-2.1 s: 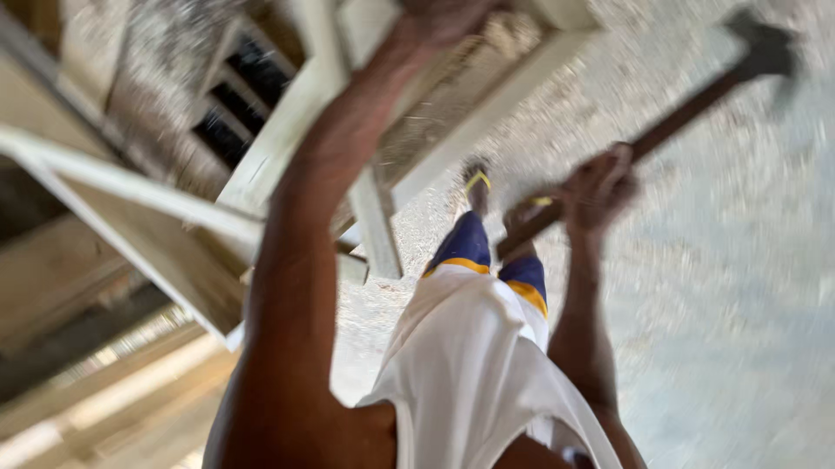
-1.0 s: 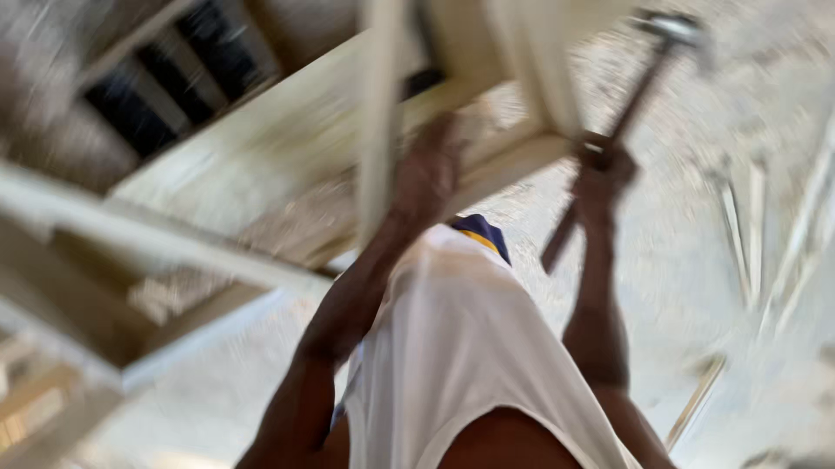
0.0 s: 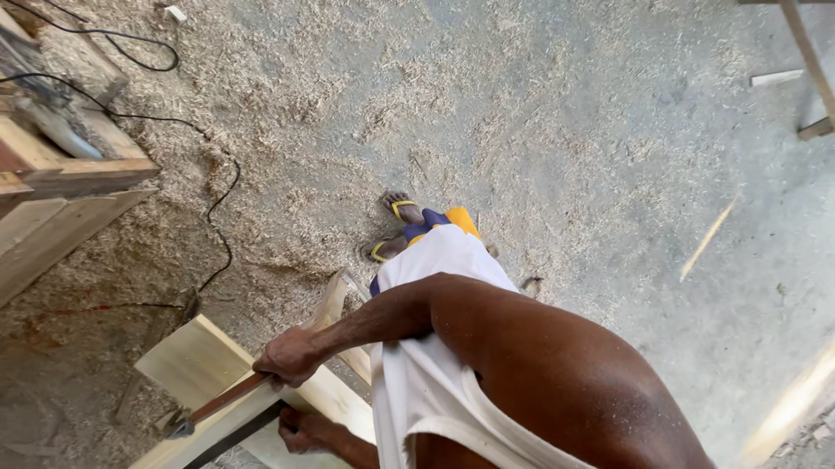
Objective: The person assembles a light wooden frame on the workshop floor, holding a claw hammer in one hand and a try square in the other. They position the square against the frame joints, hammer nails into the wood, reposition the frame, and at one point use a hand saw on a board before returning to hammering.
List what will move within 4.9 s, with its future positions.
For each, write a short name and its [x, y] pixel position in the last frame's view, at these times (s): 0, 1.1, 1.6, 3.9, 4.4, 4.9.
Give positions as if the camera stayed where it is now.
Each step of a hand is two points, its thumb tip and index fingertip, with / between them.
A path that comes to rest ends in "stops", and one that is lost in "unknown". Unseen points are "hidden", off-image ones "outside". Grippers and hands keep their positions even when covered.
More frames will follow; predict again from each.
claw hammer with wooden handle: [228, 396] [166, 355] [125, 364] [168, 405] [190, 356] [197, 301]
black try square: [245, 431] [237, 423] [224, 425] hidden [267, 462] [267, 462]
left hand: [296, 405]/[287, 413] [279, 384]/[284, 388] [277, 378]/[280, 381] unknown
right hand: [274, 390]/[261, 380] [202, 345]/[216, 334] [186, 347]/[194, 333] [220, 382]/[220, 370] [238, 334]/[226, 325] [233, 304]/[223, 300]

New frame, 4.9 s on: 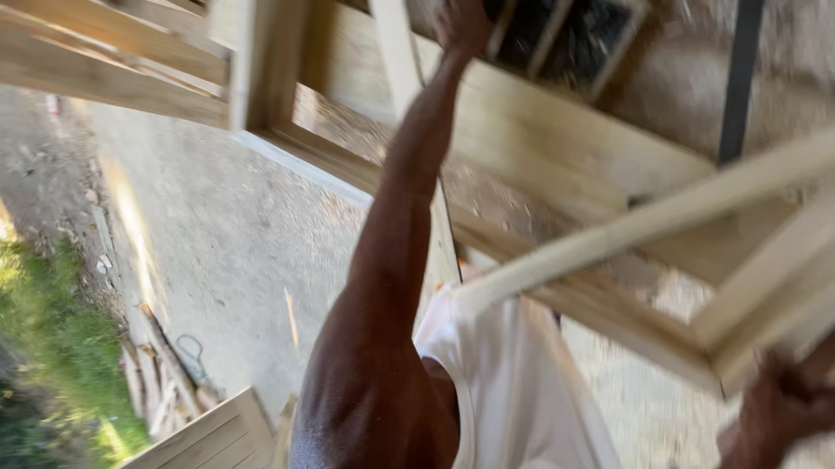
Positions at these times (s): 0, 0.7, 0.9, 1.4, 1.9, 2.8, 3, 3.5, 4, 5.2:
claw hammer with wooden handle: [815, 365] [684, 405] [568, 410] [519, 344] [565, 308] [586, 294] [578, 317] [592, 295] [582, 296] [605, 290]
metal nail: hidden hidden hidden hidden hidden [701, 313] [702, 299] [710, 295] hidden hidden
left hand: [475, 7]/outside outside [607, 52]/[617, 46] [683, 335]/[682, 347] [704, 344]/[707, 353] [697, 338]/[697, 340] [705, 327]/[698, 331] [662, 254]/[793, 286] [667, 263]/[797, 293] [673, 246]/[806, 273]
right hand: [759, 347]/[774, 354] [674, 393]/[674, 401] [560, 382]/[547, 379] [488, 338]/[484, 336] [536, 314]/[525, 283] [552, 294]/[531, 269] [562, 306]/[552, 287] [550, 288]/[537, 283] [543, 286]/[537, 280] [580, 285]/[564, 273]

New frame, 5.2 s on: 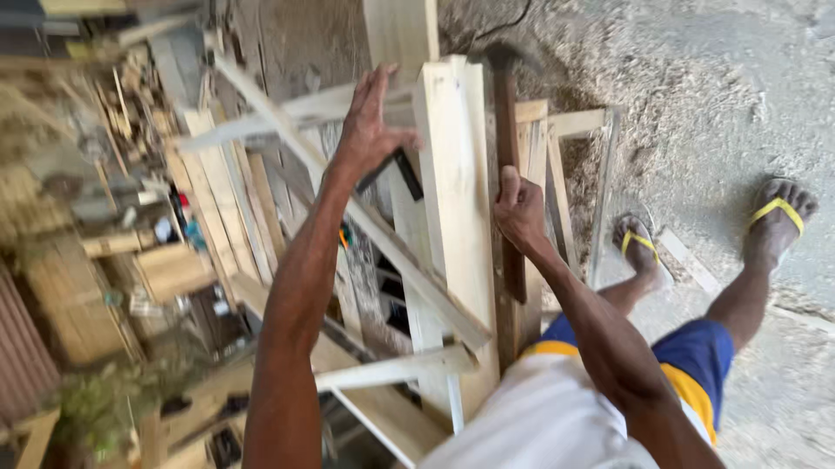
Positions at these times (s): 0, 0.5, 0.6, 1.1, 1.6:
claw hammer with wooden handle: [508, 150] [580, 100] [706, 180] [689, 195] [508, 197]
left hand: [422, 149]/[386, 66] [418, 144]/[382, 62] [422, 148]/[387, 69] [428, 149]/[390, 74] [430, 135]/[386, 55]
right hand: [515, 177]/[506, 201] [540, 159]/[538, 165] [584, 171]/[573, 184] [500, 187]/[501, 203] [465, 163]/[470, 151]

